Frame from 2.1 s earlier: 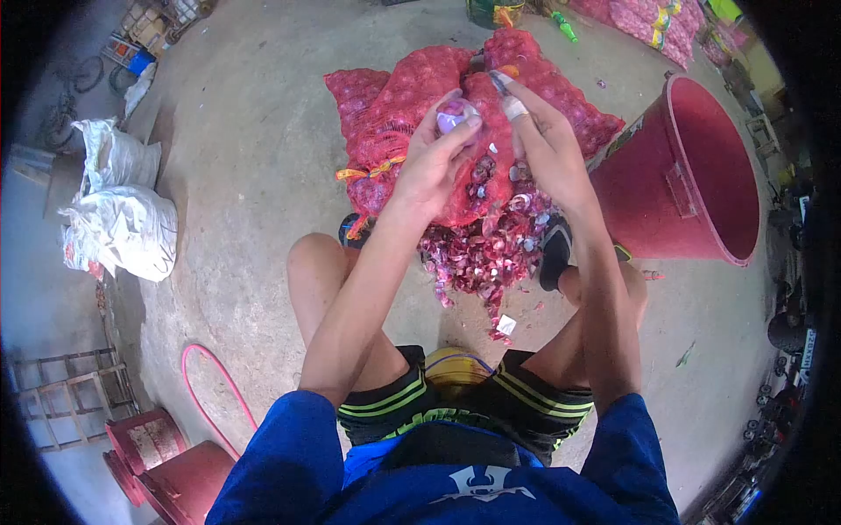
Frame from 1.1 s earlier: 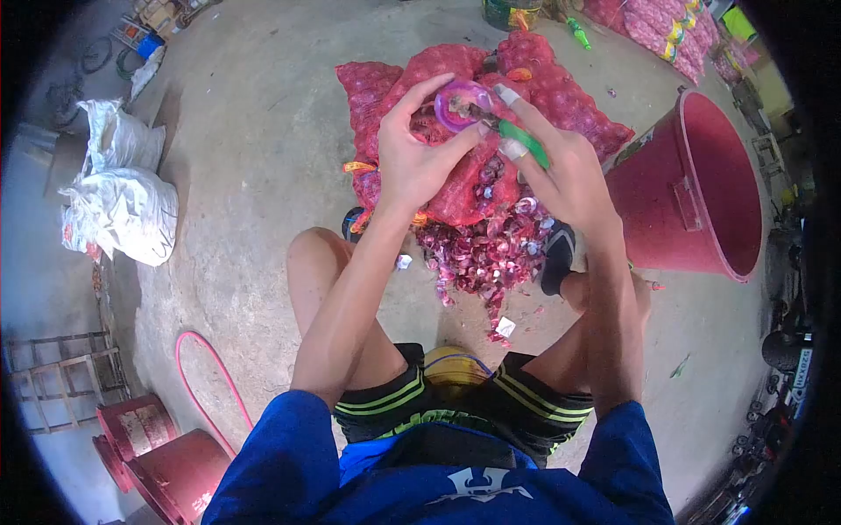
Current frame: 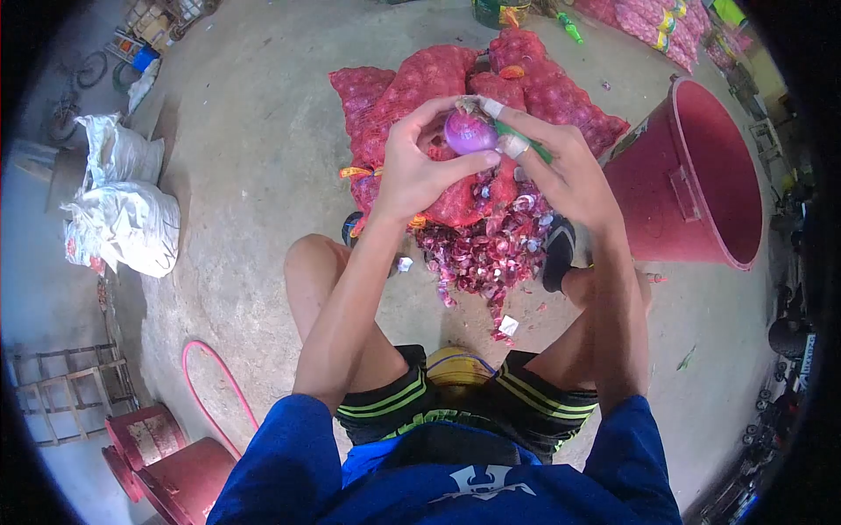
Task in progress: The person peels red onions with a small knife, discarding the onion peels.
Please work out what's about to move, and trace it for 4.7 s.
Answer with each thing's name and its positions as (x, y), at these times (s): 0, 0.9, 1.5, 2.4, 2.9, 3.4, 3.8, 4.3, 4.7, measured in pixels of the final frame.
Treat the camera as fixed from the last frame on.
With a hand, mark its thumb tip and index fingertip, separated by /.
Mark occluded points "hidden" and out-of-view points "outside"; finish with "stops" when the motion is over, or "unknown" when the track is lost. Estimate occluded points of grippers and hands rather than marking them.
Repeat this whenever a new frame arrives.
small green-handled knife: (513, 134) (508, 121) (493, 118) (522, 82) (515, 101) (493, 136) (490, 136) (500, 131) (487, 131)
light purple onion: (469, 130) (455, 112) (428, 104) (450, 99) (427, 93) (442, 107) (439, 104) (420, 106) (441, 106)
left hand: (493, 161)/(477, 105) (481, 139)/(447, 81) (463, 126)/(410, 81) (468, 126)/(427, 77) (427, 108)/(410, 70) (463, 135)/(424, 84) (453, 128)/(423, 76) (391, 95)/(420, 81) (433, 113)/(429, 77)
right hand: (510, 146)/(489, 106) (502, 130)/(487, 87) (502, 136)/(489, 84) (523, 91)/(513, 62) (523, 114)/(521, 72) (507, 153)/(497, 90) (508, 156)/(495, 95) (516, 152)/(506, 94) (500, 150)/(490, 88)

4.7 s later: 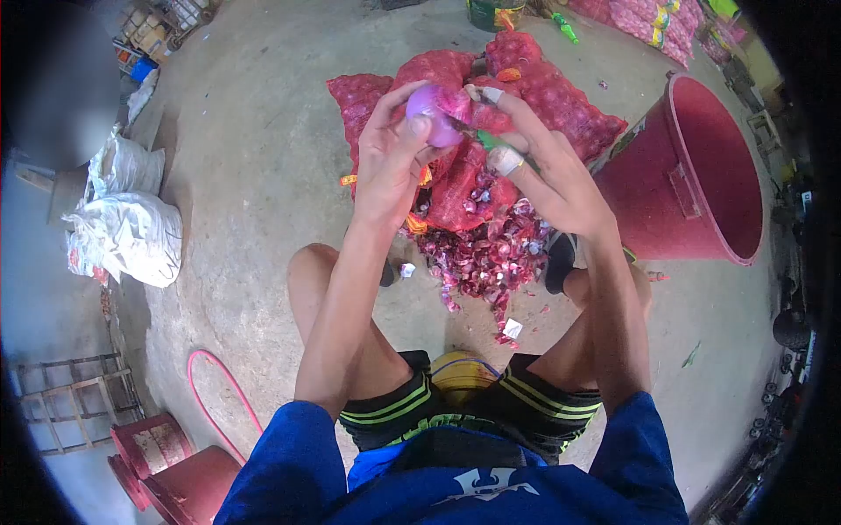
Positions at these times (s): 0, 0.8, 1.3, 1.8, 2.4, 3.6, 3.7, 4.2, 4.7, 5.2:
small green-handled knife: (484, 138) (494, 137) (487, 132) (492, 138) (495, 130) (489, 139) (489, 138) (527, 99) (530, 88) (499, 128)
light purple onion: (438, 114) (450, 124) (441, 109) (448, 117) (447, 108) (452, 125) (450, 125) (460, 121) (463, 120) (454, 114)
left hand: (430, 122)/(425, 85) (415, 104)/(443, 98) (462, 135)/(424, 79) (399, 103)/(462, 100) (462, 129)/(436, 90) (413, 101)/(462, 125) (413, 103)/(461, 126) (429, 101)/(465, 119) (455, 110)/(460, 108) (476, 139)/(442, 85)
right hand: (497, 157)/(485, 94) (509, 156)/(498, 95) (501, 151)/(492, 88) (505, 159)/(496, 92) (505, 151)/(499, 81) (500, 160)/(480, 95) (500, 160)/(475, 103) (525, 113)/(514, 70) (535, 105)/(536, 65) (508, 145)/(516, 70)

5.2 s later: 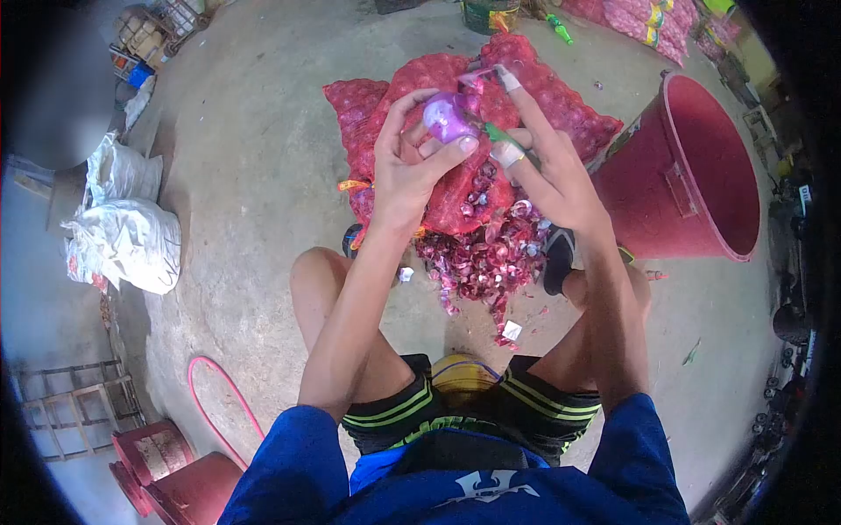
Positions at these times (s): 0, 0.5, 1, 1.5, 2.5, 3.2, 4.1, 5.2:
small green-handled knife: (494, 133) (528, 126) (572, 155) (608, 183) (566, 131) (489, 143) (538, 133) (499, 133)
light purple onion: (449, 119) (459, 134) (719, 242) hidden hidden hidden hidden hidden
dark red onion: hidden hidden hidden (499, 171) (483, 103) (448, 127) (509, 152) (452, 113)
left hand: (471, 144)/(437, 91) (476, 166)/(444, 100) (696, 263)/(734, 211) (510, 171)/(512, 160) (463, 91)/(487, 102) (439, 129)/(436, 105) (493, 163)/(492, 120) (477, 135)/(444, 87)
right hand: (503, 150)/(510, 75) (523, 133)/(533, 97) (514, 189)/(516, 168) (610, 193)/(618, 160) (571, 147)/(563, 123) (497, 161)/(500, 100) (528, 142)/(529, 83) (507, 125)/(478, 101)

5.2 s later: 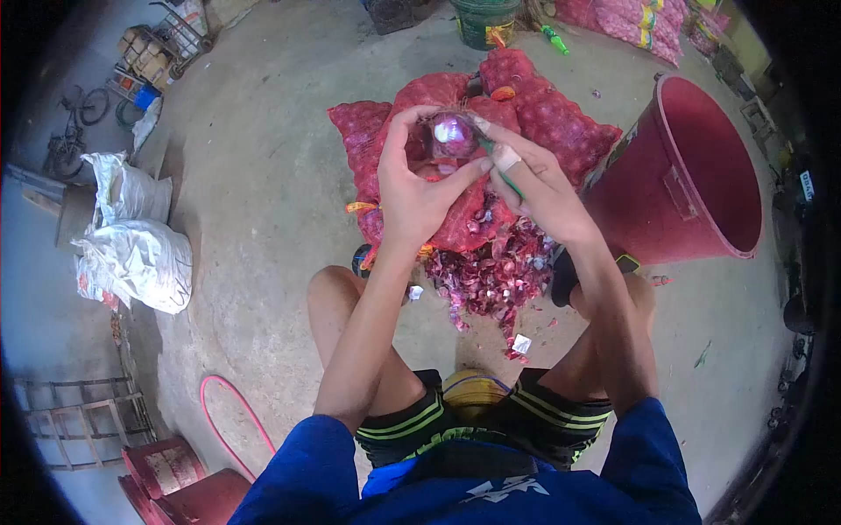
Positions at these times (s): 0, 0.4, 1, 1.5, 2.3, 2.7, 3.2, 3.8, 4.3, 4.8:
small green-handled knife: (494, 154) (519, 144) (508, 151) (508, 124) (499, 133) (484, 136) (487, 162) (484, 165) (477, 160) (505, 119)
dark red onion: (449, 136) (419, 117) (432, 136) (418, 126) (448, 138) (451, 143) (433, 138) (430, 140) (438, 145) (441, 132)
left hand: (474, 156)/(440, 112) (453, 136)/(401, 109) (463, 154)/(411, 119) (429, 147)/(394, 100) (460, 162)/(438, 112) (454, 160)/(438, 113) (454, 165)/(421, 111) (449, 162)/(420, 118) (456, 171)/(436, 120) (455, 163)/(428, 105)
right hand: (501, 146)/(473, 123) (522, 127)/(496, 104) (511, 130)/(489, 101) (510, 136)/(507, 104) (509, 146)/(499, 108) (495, 154)/(480, 113) (488, 177)/(478, 120) (482, 173)/(478, 130) (477, 175)/(462, 126) (506, 131)/(497, 104)

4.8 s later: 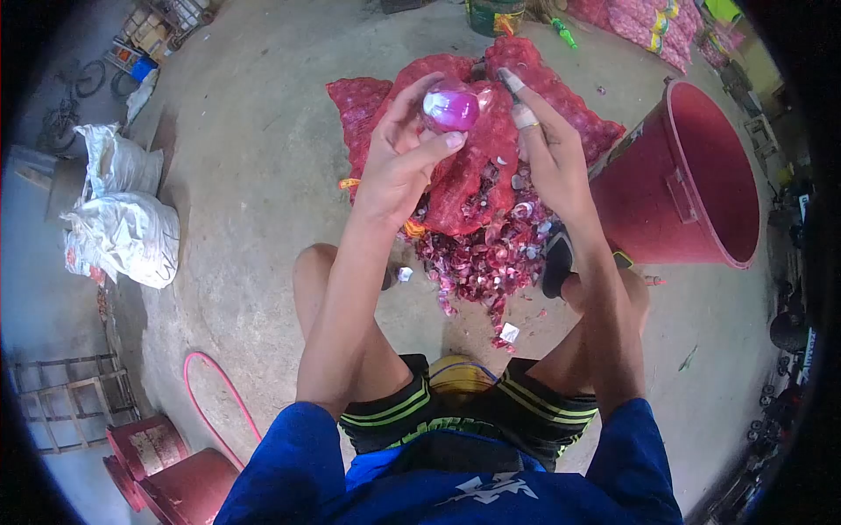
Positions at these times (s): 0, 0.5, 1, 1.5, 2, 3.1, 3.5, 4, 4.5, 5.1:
small green-handled knife: (516, 101) (527, 103) (501, 123) (493, 133) (493, 124) (498, 117) (501, 104) (524, 97) (487, 111) (521, 99)
dark red onion: (451, 106) (435, 105) (442, 108) (453, 119) (434, 111) (446, 104) (460, 106) (453, 107) (452, 111) (448, 116)
left hand: (464, 139)/(439, 79) (421, 114)/(428, 87) (460, 129)/(420, 83) (473, 144)/(444, 90) (459, 133)/(412, 91) (459, 123)/(432, 76) (469, 128)/(442, 76) (447, 113)/(446, 84) (458, 117)/(439, 92) (468, 130)/(442, 86)
right hand: (517, 113)/(510, 85) (530, 104)/(522, 83) (506, 134)/(511, 85) (493, 153)/(503, 86) (498, 136)/(492, 108) (505, 132)/(501, 81) (504, 121)/(490, 84) (529, 106)/(520, 83) (492, 130)/(479, 90) (520, 117)/(516, 91)

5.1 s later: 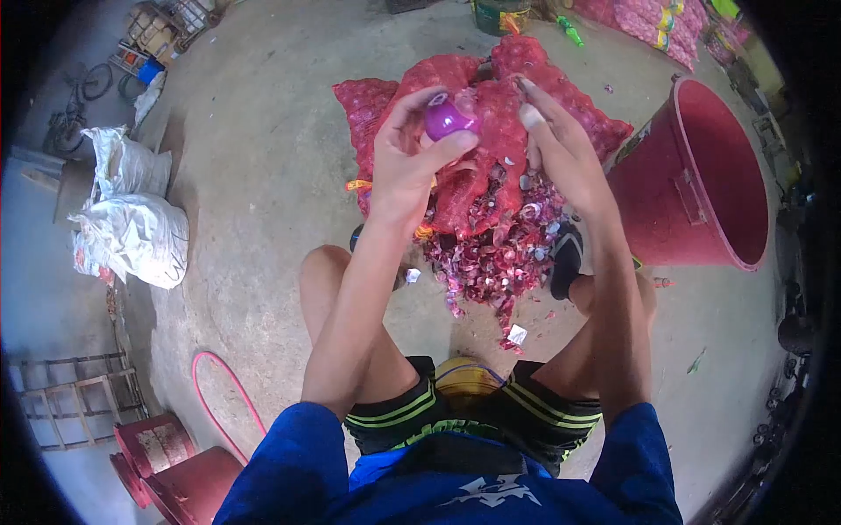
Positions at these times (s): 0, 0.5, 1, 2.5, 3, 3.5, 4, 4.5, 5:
small green-handled knife: (524, 100) (502, 147) (491, 140) (510, 107) (552, 122) (508, 118) (503, 116) (569, 117) (609, 115)
dark red onion: (449, 118) (432, 120) (439, 121) (439, 111) (450, 116) (449, 114) (453, 116) (480, 119) (508, 149)
left hand: (469, 133)/(443, 88) (469, 137)/(418, 95) (465, 142)/(430, 94) (437, 129)/(430, 93) (474, 145)/(429, 96) (457, 128)/(434, 101) (441, 124)/(438, 96) (480, 147)/(468, 87) (515, 180)/(495, 100)
right hand: (524, 118)/(520, 91) (498, 162)/(493, 98) (502, 162)/(487, 108) (514, 119)/(502, 82) (509, 131)/(511, 102) (502, 140)/(499, 79) (507, 139)/(487, 88) (510, 130)/(532, 84) (571, 96)/(581, 80)

